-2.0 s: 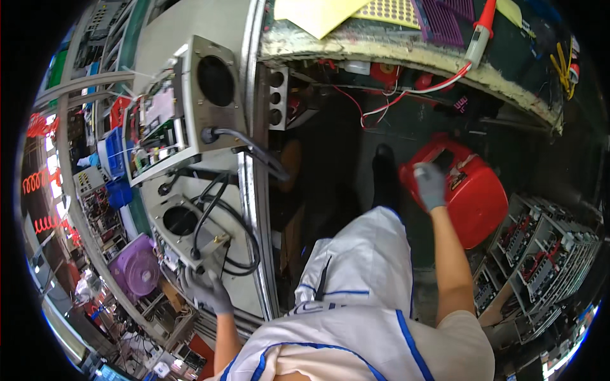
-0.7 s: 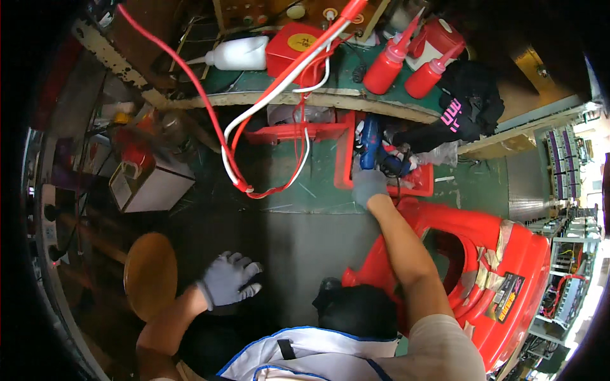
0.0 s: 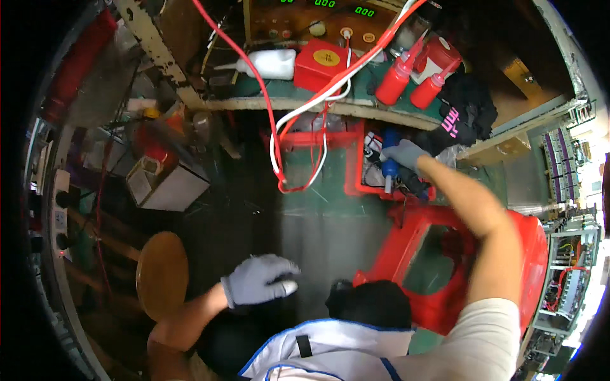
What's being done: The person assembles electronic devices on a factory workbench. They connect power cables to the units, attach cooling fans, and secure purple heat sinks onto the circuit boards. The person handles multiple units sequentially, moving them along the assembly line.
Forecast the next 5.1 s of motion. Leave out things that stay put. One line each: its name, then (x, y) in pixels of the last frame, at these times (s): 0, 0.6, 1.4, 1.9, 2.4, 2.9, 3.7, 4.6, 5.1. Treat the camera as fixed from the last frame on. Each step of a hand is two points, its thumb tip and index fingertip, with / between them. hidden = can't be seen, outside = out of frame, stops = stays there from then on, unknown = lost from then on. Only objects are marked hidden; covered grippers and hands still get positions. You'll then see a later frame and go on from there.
blue hot glue gun: (390, 156) (489, 179) hidden outside hidden hidden hidden hidden hidden
left hand: (296, 289)/(297, 272) (437, 273)/(431, 233) outside unknown
right hand: (384, 158)/(392, 155) (528, 177)/(467, 174) unknown

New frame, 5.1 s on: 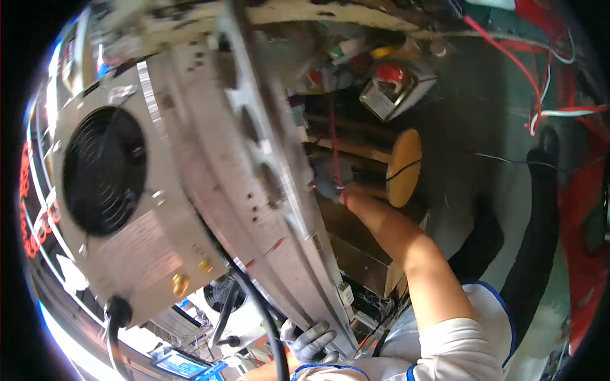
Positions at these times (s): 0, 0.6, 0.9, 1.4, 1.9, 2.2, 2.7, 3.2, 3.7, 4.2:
open welder unit with white zip ties: (124, 200) (124, 200) (124, 200) (124, 200) (137, 206) (142, 213) (173, 189) (156, 194) (128, 214) (90, 165)
left hand: (336, 349)/(332, 334) (344, 332)/(339, 319) (355, 326)/(350, 313) (355, 324)/(352, 313) (233, 327)/(246, 309) (200, 278)/(212, 257) (219, 314)/(215, 296) (189, 247)/(201, 231) (154, 250)/(153, 238) (222, 321)/(219, 315)
right hand: (312, 174)/(315, 169) (496, 217)/(497, 215) (484, 346)/(491, 331) (151, 364)/(101, 329) (165, 220)/(139, 118) (129, 200)/(132, 138) (130, 163)/(129, 148) (154, 155)/(159, 143) (99, 233)/(91, 222) (58, 220)/(44, 215)

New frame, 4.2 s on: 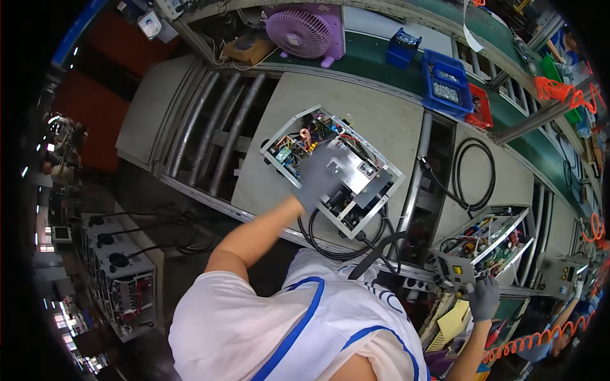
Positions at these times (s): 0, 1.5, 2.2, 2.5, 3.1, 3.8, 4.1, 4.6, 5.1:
open welder unit: (332, 170) (327, 159) (355, 170) (372, 187) (377, 181) stops
purple finned panel: (432, 355) (432, 355) (434, 351) (438, 349) (356, 287) (352, 240) (354, 243) (357, 239) (357, 237)
left hand: (344, 173)/(345, 158) (288, 200)/(313, 200) (317, 200)/(338, 202) (343, 239)/(350, 244) (335, 282)/(346, 273) (333, 239)/(326, 234) (334, 239)/(332, 232) (333, 234)/(330, 228) (331, 234)/(327, 228)
right hand: (472, 285)/(480, 288) (375, 230)/(379, 219) (424, 346)/(433, 359) (422, 350)/(440, 358) (371, 305)/(401, 300) (372, 248)/(379, 244) (373, 251)/(379, 247) (376, 246)/(382, 241) (377, 245)/(386, 238)

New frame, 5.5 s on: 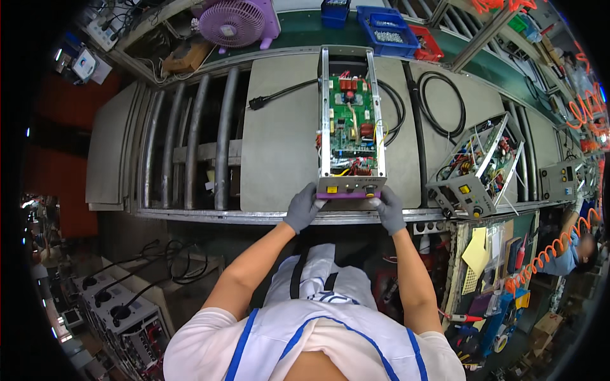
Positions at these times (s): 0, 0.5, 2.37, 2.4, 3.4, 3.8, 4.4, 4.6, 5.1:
open welder unit with white zip ties: (478, 167) (478, 167) (478, 167) (478, 167) (478, 167) (481, 165) (498, 162) (510, 152) (512, 142)
open welder unit: (351, 122) (355, 89) (321, 131) stops
purple finned panel: (349, 194) (348, 125) (313, 205) stops
purple finned panel: (479, 307) hidden (487, 303) (489, 301) (443, 211) (448, 204) (474, 200) (507, 172) (516, 156)
left hand: (326, 200)/(318, 187) (322, 117)/(306, 116) (432, 255)/(430, 252) (437, 257)/(435, 253) (430, 205)/(423, 193) (432, 199)/(430, 179) (456, 192)/(454, 174) (495, 158)/(484, 143) (508, 138)/(494, 129)
right hand: (369, 200)/(372, 189) (376, 122)/(385, 115) (485, 294)/(495, 306) (483, 294)/(497, 303) (442, 223)/(445, 222) (448, 220)/(452, 222) (474, 212)/(478, 211) (509, 182)/(507, 186) (524, 164)/(518, 170)

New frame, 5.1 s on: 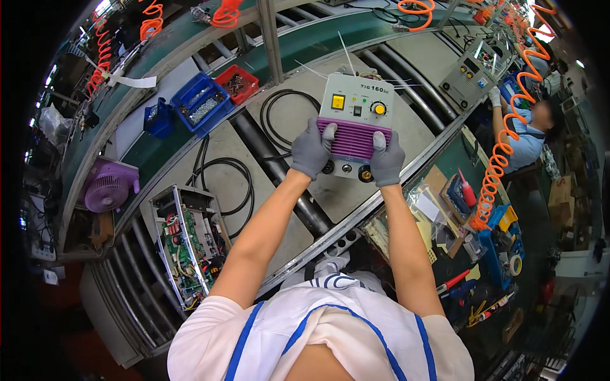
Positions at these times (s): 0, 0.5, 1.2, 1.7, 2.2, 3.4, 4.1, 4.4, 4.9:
open welder unit with white zip ties: (355, 116) (372, 126) (358, 139) (364, 92) (373, 86) (380, 127) (357, 149) (338, 165) (272, 206)
purple finned panel: (353, 140) (372, 154) (357, 174) (362, 111) (368, 100) (382, 169) (339, 208) (309, 227) hidden
left hand: (336, 125)/(320, 126) (354, 141)/(338, 136) (335, 188)/(312, 174) (335, 244)/(331, 237) (333, 237)/(333, 233) (318, 137)/(321, 141) (352, 129)/(340, 131) (330, 153)/(318, 156) (242, 201)/(233, 187)
right hand: (376, 133)/(382, 137) (391, 148)/(393, 147) (399, 146)/(394, 136) (383, 97)/(379, 86) (391, 90)/(384, 87) (406, 163)/(403, 161) (348, 216)/(360, 209) (325, 237)/(331, 227) (274, 294)/(268, 281)

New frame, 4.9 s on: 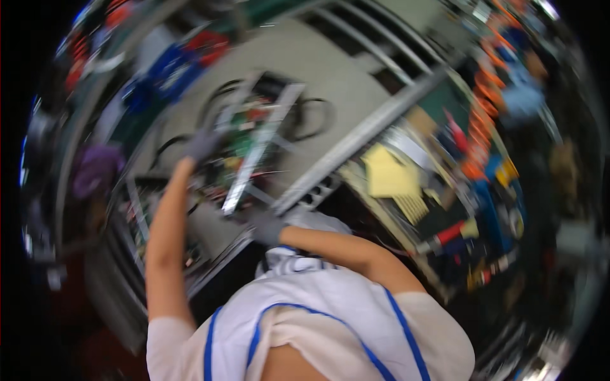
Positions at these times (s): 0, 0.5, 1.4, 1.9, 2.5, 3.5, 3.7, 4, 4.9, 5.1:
open welder unit with white zip ties: (250, 143) (218, 163) stops
dark cutting pliers: hidden (421, 228) (389, 207) (293, 197) (259, 186) (301, 152) (284, 153) (280, 155) (265, 158) (263, 156)
left hand: (219, 135)/(214, 126) (184, 140)/(177, 129) (315, 237)/(316, 223) (265, 236)/(270, 244) (247, 210)/(251, 211) (274, 176)/(278, 175) (273, 165)/(275, 167) (274, 163)/(277, 164) (247, 177)/(258, 180) (247, 166)/(258, 166)
right hand: (251, 237)/(245, 224) (420, 221)/(425, 217) (396, 219)/(393, 208) (284, 210)/(285, 195) (269, 187)/(257, 175) (313, 157)/(307, 143) (300, 147)/(295, 141) (293, 146)/(289, 141) (267, 170)/(263, 146) (267, 160)/(262, 146)

